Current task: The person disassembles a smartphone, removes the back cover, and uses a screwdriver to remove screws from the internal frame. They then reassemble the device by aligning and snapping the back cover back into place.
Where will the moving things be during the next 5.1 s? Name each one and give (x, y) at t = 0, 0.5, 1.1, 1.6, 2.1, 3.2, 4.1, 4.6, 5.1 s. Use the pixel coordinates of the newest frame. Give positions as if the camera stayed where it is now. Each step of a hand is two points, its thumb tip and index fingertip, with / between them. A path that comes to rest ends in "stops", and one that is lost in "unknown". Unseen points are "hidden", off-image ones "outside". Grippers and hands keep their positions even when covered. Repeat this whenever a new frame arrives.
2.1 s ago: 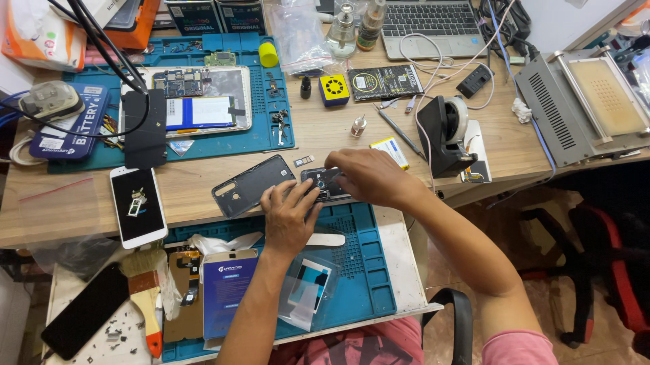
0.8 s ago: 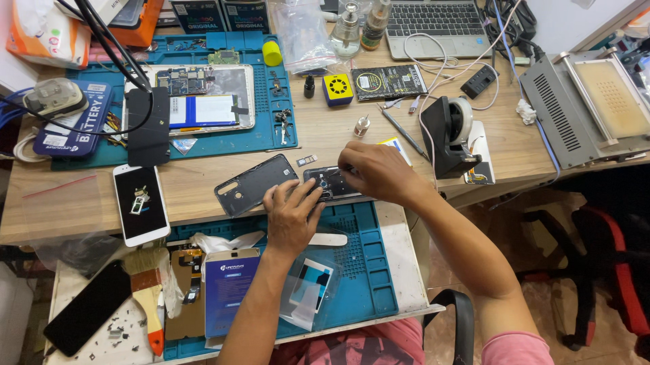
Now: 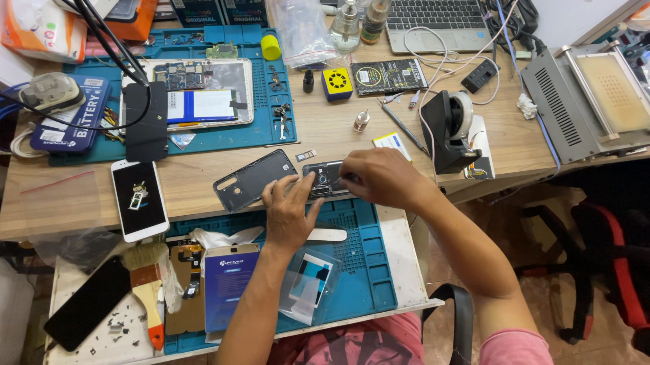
thin metal hand tool: (339, 180) (341, 188) (334, 188) (327, 188) (327, 188) hidden hidden hidden hidden
right hand: (347, 180)/(346, 177) (349, 188)/(348, 188) (341, 184)/(339, 185) (338, 190)/(337, 191) (338, 188)/(337, 190) (334, 188)/(317, 176) (328, 191)/(322, 175) (333, 186)/(320, 174) (335, 183)/(324, 172)

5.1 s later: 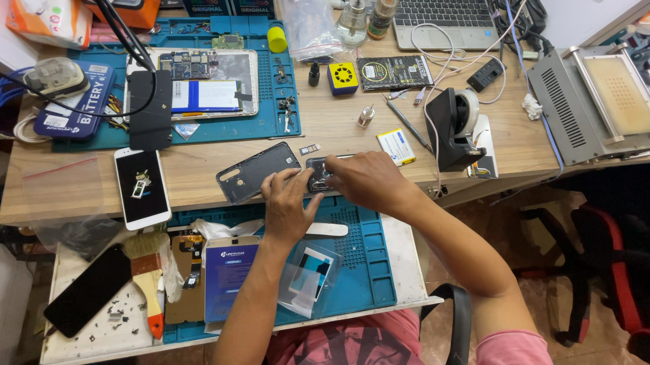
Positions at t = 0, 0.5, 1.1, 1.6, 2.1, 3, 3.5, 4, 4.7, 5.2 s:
right hand: (339, 177)/(329, 166) (338, 181)/(327, 170) (335, 182)/(335, 181) (327, 183)/(330, 183) (322, 179)/(321, 178) (320, 192)/(309, 175) (322, 187)/(316, 174) (323, 179)/(315, 170) stops

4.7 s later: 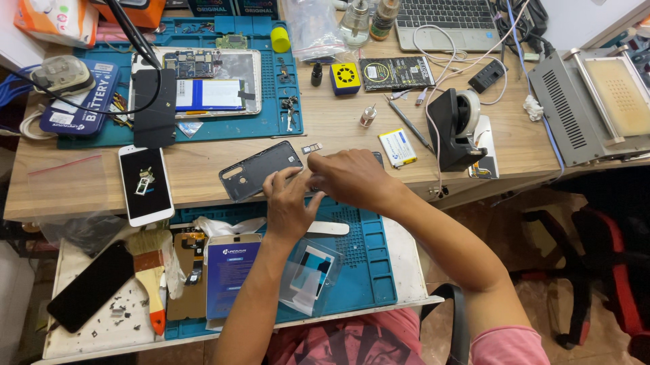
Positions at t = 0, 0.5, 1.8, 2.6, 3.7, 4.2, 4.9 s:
right hand: (323, 179)/(314, 166) (326, 179)/(315, 166) (321, 177)/(320, 166) (318, 167)/(314, 158) (328, 172)/(310, 154) (325, 171)/(311, 156) (333, 170)/(328, 164)

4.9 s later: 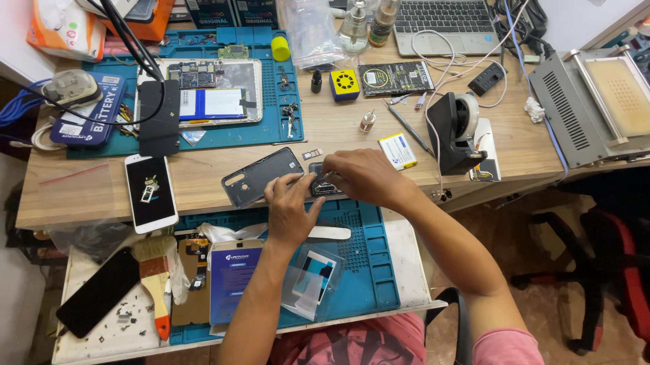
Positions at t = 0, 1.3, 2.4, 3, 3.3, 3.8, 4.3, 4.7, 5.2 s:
thin metal hand tool: (325, 177) (340, 178) (402, 166) (402, 187) hidden hidden hidden hidden hidden
left hand: (322, 198)/(313, 175) (325, 197)/(313, 174) (325, 196)/(317, 183) (362, 218)/(355, 198) (360, 219)/(359, 192) (357, 220)/(357, 192) (355, 220)/(356, 193) (359, 224)/(358, 191) (362, 222)/(359, 186)
right hand: (333, 175)/(327, 170) (343, 178)/(340, 172) (397, 166)/(396, 160) (402, 187)/(402, 183) (389, 180)/(389, 180) (387, 176)/(383, 167) (394, 174)/(385, 168) (387, 183)/(379, 169) (386, 182)/(379, 164)

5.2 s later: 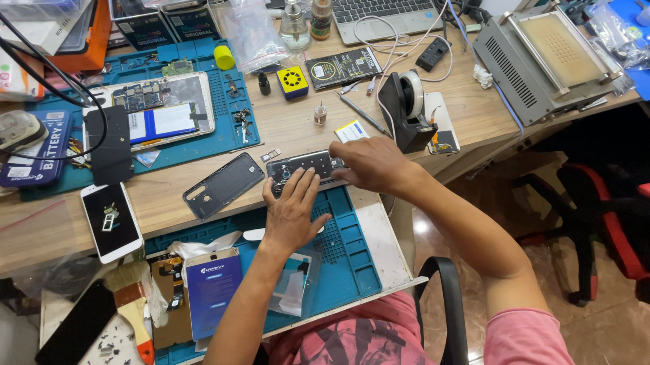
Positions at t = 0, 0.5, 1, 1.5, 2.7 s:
left hand: (329, 214)/(318, 178) (328, 214)/(318, 176) (332, 213)/(320, 174) (333, 205)/(325, 173) (338, 194)/(328, 166)
right hand: (340, 170)/(331, 153) (345, 169)/(334, 154) (346, 168)/(333, 153) (352, 168)/(338, 157) (354, 168)/(350, 163)

